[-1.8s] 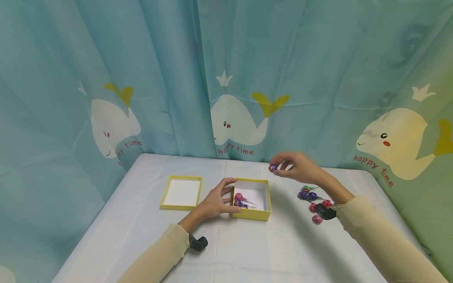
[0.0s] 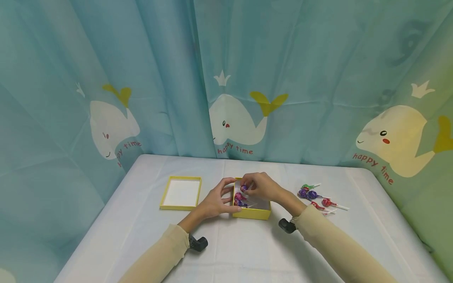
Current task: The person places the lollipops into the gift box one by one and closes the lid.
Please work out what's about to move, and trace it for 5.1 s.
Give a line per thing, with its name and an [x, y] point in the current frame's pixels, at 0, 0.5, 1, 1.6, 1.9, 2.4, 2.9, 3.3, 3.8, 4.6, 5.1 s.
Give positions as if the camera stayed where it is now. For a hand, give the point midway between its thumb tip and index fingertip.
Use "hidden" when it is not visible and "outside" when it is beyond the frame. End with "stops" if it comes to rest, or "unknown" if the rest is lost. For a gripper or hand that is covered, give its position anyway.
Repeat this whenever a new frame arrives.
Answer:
right hand: [243, 190] [244, 193] [241, 195] [241, 195] [242, 196] [241, 193] [253, 188] [269, 184] [289, 188] [308, 199] [312, 211]

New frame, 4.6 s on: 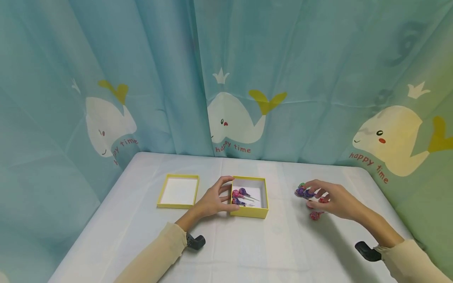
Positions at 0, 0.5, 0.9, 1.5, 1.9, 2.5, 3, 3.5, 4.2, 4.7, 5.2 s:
pink lollipop: [314, 215] [314, 215] [314, 215] [316, 216] [316, 215] [316, 213] [312, 203] [303, 186] [292, 175] [274, 173] [254, 178]
right hand: [305, 198] [310, 209] [313, 214] [315, 218] [315, 218] [314, 216] [310, 207] [301, 190] [289, 179] [272, 176] [251, 181]

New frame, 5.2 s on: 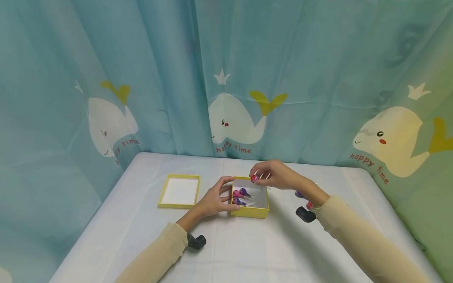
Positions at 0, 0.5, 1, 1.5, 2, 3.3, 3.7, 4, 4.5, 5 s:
pink lollipop: [254, 178] [243, 190] [240, 194] stops
right hand: [252, 182] [242, 191] [239, 198] [237, 199] [237, 198] [237, 197] [238, 194] [240, 192] [248, 190] [257, 189]

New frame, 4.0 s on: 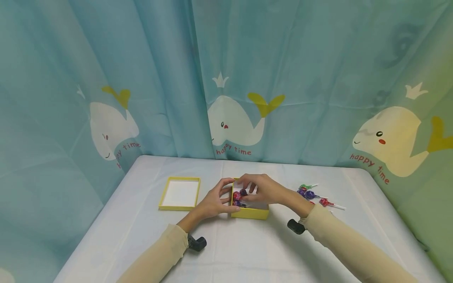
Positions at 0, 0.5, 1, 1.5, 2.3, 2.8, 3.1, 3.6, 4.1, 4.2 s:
right hand: [240, 193] [247, 191] [257, 190] [283, 185] [315, 194] [321, 199] [323, 204] stops

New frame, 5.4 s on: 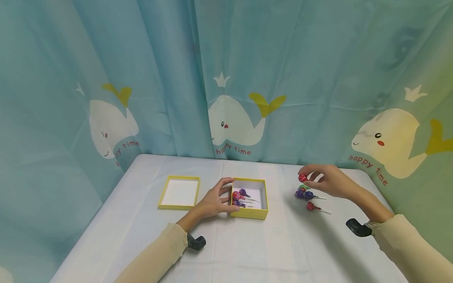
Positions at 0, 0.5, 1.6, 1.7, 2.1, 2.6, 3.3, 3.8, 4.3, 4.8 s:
red lollipop: [302, 178] [281, 170] [242, 189] [242, 190] [239, 199] [238, 203] stops
right hand: [302, 182] [281, 175] [241, 192] [240, 193] [238, 202] [237, 206] [237, 207] [238, 206] [243, 193] [250, 188]

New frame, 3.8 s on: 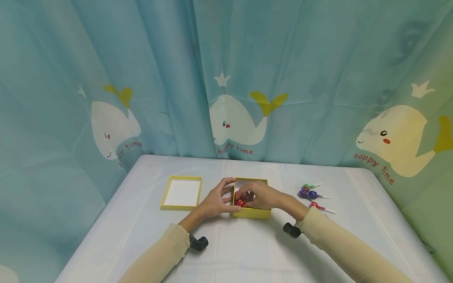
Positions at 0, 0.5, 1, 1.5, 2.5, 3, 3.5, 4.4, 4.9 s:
right hand: [240, 206] [244, 193] [252, 188] [260, 187] [297, 192] [308, 198] [312, 204] [313, 210] [313, 210]

